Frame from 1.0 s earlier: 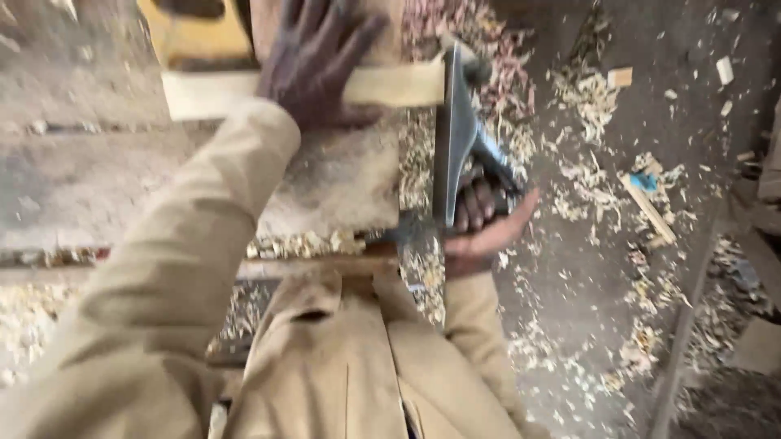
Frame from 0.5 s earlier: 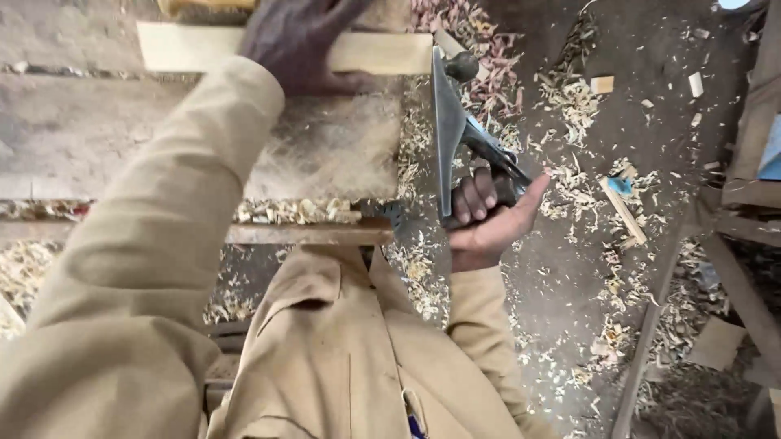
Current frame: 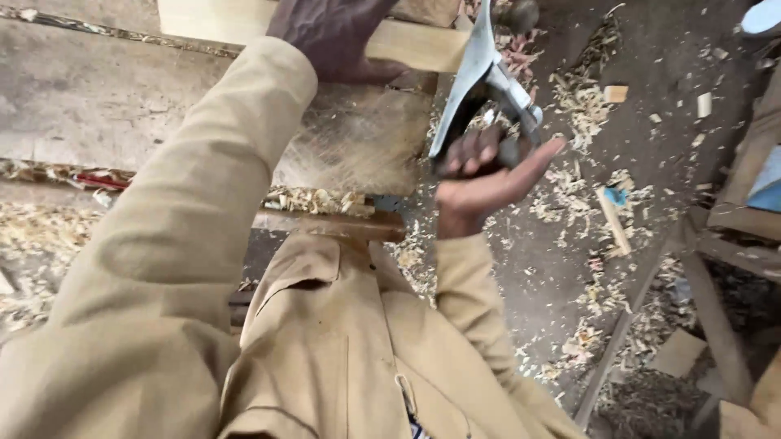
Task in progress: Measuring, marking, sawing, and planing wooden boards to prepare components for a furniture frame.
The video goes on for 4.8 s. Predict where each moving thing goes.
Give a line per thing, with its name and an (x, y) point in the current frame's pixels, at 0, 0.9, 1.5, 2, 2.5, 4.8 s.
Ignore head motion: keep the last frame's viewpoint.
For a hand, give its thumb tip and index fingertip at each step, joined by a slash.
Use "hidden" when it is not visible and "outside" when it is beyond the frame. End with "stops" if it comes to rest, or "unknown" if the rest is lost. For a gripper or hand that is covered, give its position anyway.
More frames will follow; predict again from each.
short pale wooden strip: (314, 48) (296, 50) (299, 43) (306, 43) stops
metal hand plane: (486, 85) (457, 107) (457, 102) (474, 94) (470, 129) (463, 225)
right hand: (551, 166)/(495, 182) (494, 178)/(492, 124) (499, 177)/(493, 123) (510, 170)/(499, 116) (544, 210)/(491, 202) (518, 266)/(485, 264)

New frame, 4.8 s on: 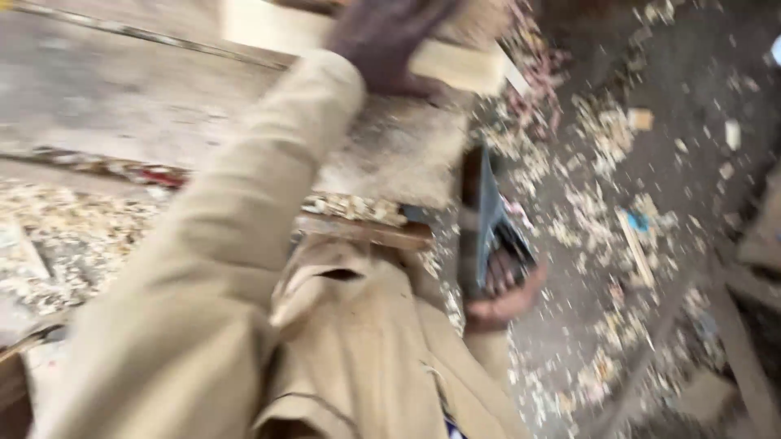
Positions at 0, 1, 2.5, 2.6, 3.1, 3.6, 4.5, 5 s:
short pale wooden strip: (364, 46) (246, 134) outside outside outside outside outside outside
metal hand plane: (493, 226) (170, 251) (75, 357) (75, 357) hidden hidden hidden hidden
red pencil: (159, 176) (159, 176) (95, 414) outside outside (57, 427) (131, 369) (154, 349)
left hand: (442, 97)/outside (266, 146)/(250, 99) outside outside outside outside outside outside
right hand: (545, 268)/(511, 265) (287, 311)/(318, 213) outside outside outside outside (134, 387)/(147, 383) (157, 363)/(172, 366)

